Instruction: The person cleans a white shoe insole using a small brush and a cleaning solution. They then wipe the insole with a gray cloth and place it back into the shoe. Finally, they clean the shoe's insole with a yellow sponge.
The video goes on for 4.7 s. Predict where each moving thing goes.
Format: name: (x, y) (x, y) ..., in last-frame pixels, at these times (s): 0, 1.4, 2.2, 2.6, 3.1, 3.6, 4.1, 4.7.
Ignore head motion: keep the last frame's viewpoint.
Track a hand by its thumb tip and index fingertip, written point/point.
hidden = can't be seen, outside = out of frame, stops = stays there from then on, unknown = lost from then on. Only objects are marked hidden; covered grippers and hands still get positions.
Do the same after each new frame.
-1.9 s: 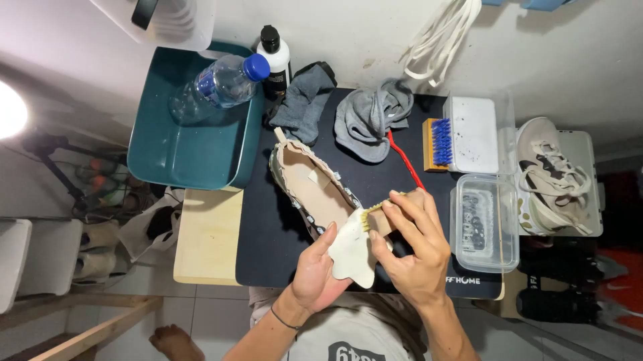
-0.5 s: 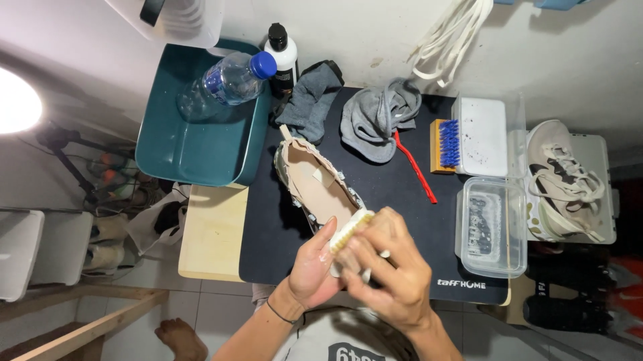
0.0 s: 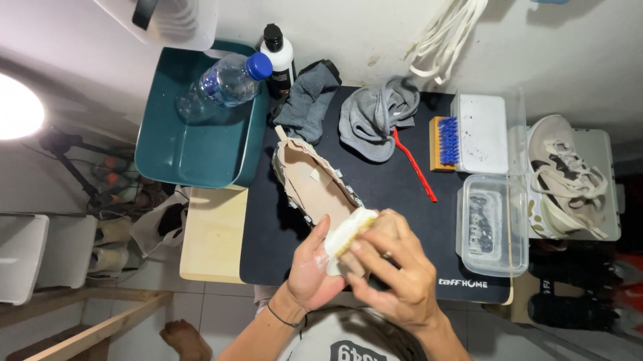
beige unlaced sneaker with white tongue: (325, 206) (323, 206) (324, 203) (325, 203) (323, 203) (328, 207) (340, 205) (341, 204)
wooden brush with yellow bristles: (360, 241) (360, 248) (360, 252) (378, 242) (397, 234) (476, 220) (491, 232) (506, 233)
left hand: (330, 215)/(379, 216) (341, 224)/(371, 220) (341, 218)/(379, 208) (340, 218)/(380, 210) (338, 218)/(376, 206) (345, 225)/(376, 206) (356, 229)/(384, 212) (358, 227)/(387, 211)
right hand: (348, 268)/(354, 245) (350, 274)/(353, 249) (346, 283)/(345, 265) (367, 249)/(379, 228) (377, 247)/(386, 229) (477, 235)/(494, 207) (486, 242)/(484, 223) (500, 238)/(507, 218)

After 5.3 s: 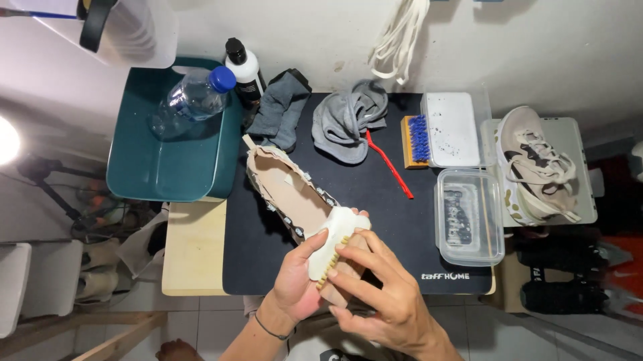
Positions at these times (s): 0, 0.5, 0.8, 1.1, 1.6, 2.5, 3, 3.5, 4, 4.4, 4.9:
wooden brush with yellow bristles: (344, 267) (344, 254) (350, 238) (368, 235) (347, 257) (338, 261) (316, 256) (311, 253) (316, 245) (318, 250) (330, 256)
left hand: (328, 227)/(358, 212) (324, 226)/(359, 217) (322, 227)/(354, 216) (323, 226)/(356, 212) (329, 229)/(359, 212) (319, 229)/(357, 216) (309, 221)/(359, 220) (303, 224)/(336, 222) (302, 222)/(336, 221) (312, 222)/(345, 230) (307, 220)/(355, 216)
right hand: (332, 297)/(331, 274) (332, 282)/(331, 261) (342, 256)/(350, 232) (363, 245)/(369, 227) (335, 284)/(339, 262) (327, 296)/(324, 276) (309, 298)/(308, 278) (301, 289)/(300, 269) (304, 279)/(304, 258) (302, 282)/(308, 263) (313, 289)/(315, 274)

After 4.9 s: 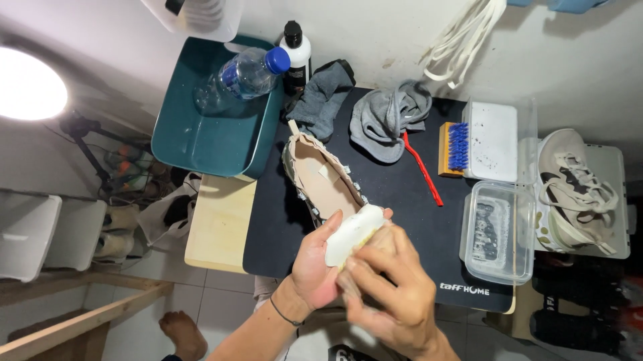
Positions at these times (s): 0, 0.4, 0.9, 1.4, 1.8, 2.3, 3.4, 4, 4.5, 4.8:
wooden brush with yellow bristles: (367, 249) (386, 241) (378, 244) (366, 232) (367, 225) (372, 224) (385, 221) (363, 257) stops
left hand: (343, 210)/(391, 213) (339, 212)/(389, 213) (343, 215)/(390, 216) (350, 216)/(379, 223) (340, 215)/(370, 221) (344, 212)/(377, 217) (346, 210)/(384, 213) (343, 207)/(393, 212) stops
right hand: (346, 279)/(351, 264) (377, 254)/(387, 236) (364, 265)/(374, 246) (347, 255)/(352, 246) (351, 248)/(361, 230) (359, 244)/(367, 224) (373, 237)/(382, 218) (348, 288)/(351, 268) (346, 302)/(346, 288) (352, 298)/(352, 272)

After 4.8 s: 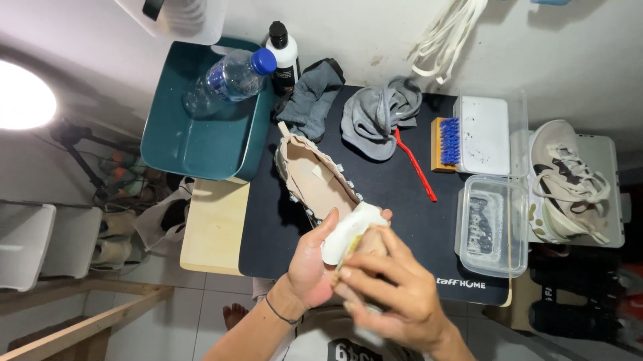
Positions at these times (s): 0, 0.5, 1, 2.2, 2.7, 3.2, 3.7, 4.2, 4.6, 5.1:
wooden brush with yellow bristles: (359, 258) (350, 255) (363, 251) (364, 257) (385, 247) (398, 230) (379, 225) (342, 237) (364, 224) (365, 225)
left hand: (338, 207)/(390, 213) (343, 215)/(390, 217) (337, 212)/(382, 213) (336, 210)/(378, 206) (336, 212)/(379, 206) (345, 226)/(379, 216) (338, 222)/(375, 220) (340, 217)/(372, 211) (333, 216)/(378, 214) (327, 213)/(372, 212)
right hand: (346, 298)/(345, 272) (333, 299)/(332, 275) (349, 284)/(348, 262) (346, 289)/(350, 270) (373, 260)/(380, 243) (393, 235)/(399, 222) (369, 230)/(375, 217) (320, 264)/(324, 244) (359, 229)/(366, 208) (358, 232)/(365, 215)

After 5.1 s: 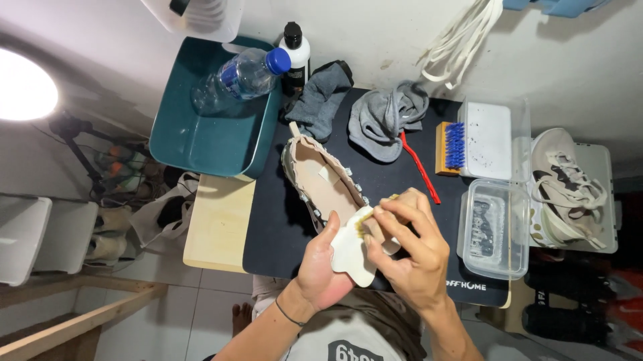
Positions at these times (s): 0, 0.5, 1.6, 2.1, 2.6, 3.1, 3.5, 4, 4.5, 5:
wooden brush with yellow bristles: (377, 224) (380, 237) (409, 231) (406, 236) (369, 238) (376, 226) (374, 234) (361, 250) (376, 252) (422, 222)
left hand: (336, 211)/(380, 212) (336, 211)/(382, 210) (334, 210)/(384, 208) (339, 212)/(382, 209) (347, 216)/(380, 223) (348, 213)/(382, 208) (343, 218)/(371, 222) (343, 209)/(394, 215) (341, 210)/(383, 206) (334, 214)/(381, 211)
right hand: (370, 231)/(377, 214) (365, 256)/(373, 234) (396, 233)/(404, 216) (388, 247)/(398, 232) (341, 270)/(350, 256) (353, 249)/(359, 240) (350, 260)/(356, 246) (340, 296)/(336, 275) (349, 291)/(348, 275) (409, 227)/(415, 209)

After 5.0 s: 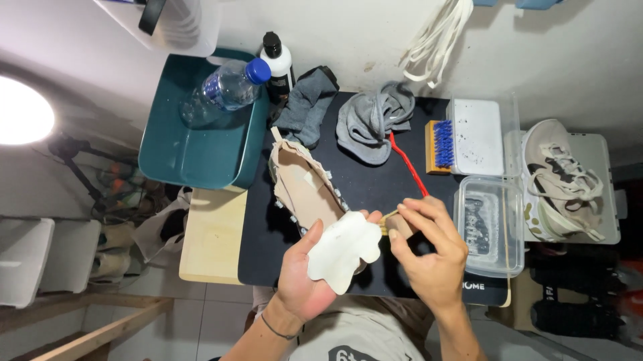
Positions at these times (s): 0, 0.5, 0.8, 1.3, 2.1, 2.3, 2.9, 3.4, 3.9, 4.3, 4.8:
beige unlaced sneaker with white tongue: (314, 206) (317, 210) (317, 209) (312, 207) (304, 208) (276, 174) (276, 164) (283, 162) (278, 163) (309, 211) (305, 211)
wooden brush with yellow bristles: (399, 223) (405, 203) (398, 213) (387, 232) stops
light gray cloth: (373, 121) (373, 121) (373, 121) (373, 121) (350, 145) (297, 243) (299, 221) (302, 214) (317, 205) stops
left hand: (320, 218)/(368, 213) (322, 233)/(359, 223) (315, 232)/(358, 226) (306, 222)/(361, 222) (283, 221)/(349, 233) (307, 231)/(352, 239) (308, 258)/(340, 243) (258, 266)/(246, 289) (304, 258)/(323, 200) (291, 243)/(325, 212) (281, 240)/(315, 209)
right hand: (396, 227)/(400, 209) (437, 203)/(424, 188) (433, 221)/(430, 201) (383, 151)/(390, 139) (390, 203)/(393, 213) (293, 360)/(324, 330) (338, 251)/(302, 203) (364, 235)/(317, 207) (371, 241)/(325, 202) (366, 228)/(340, 214) (350, 239)/(315, 218)

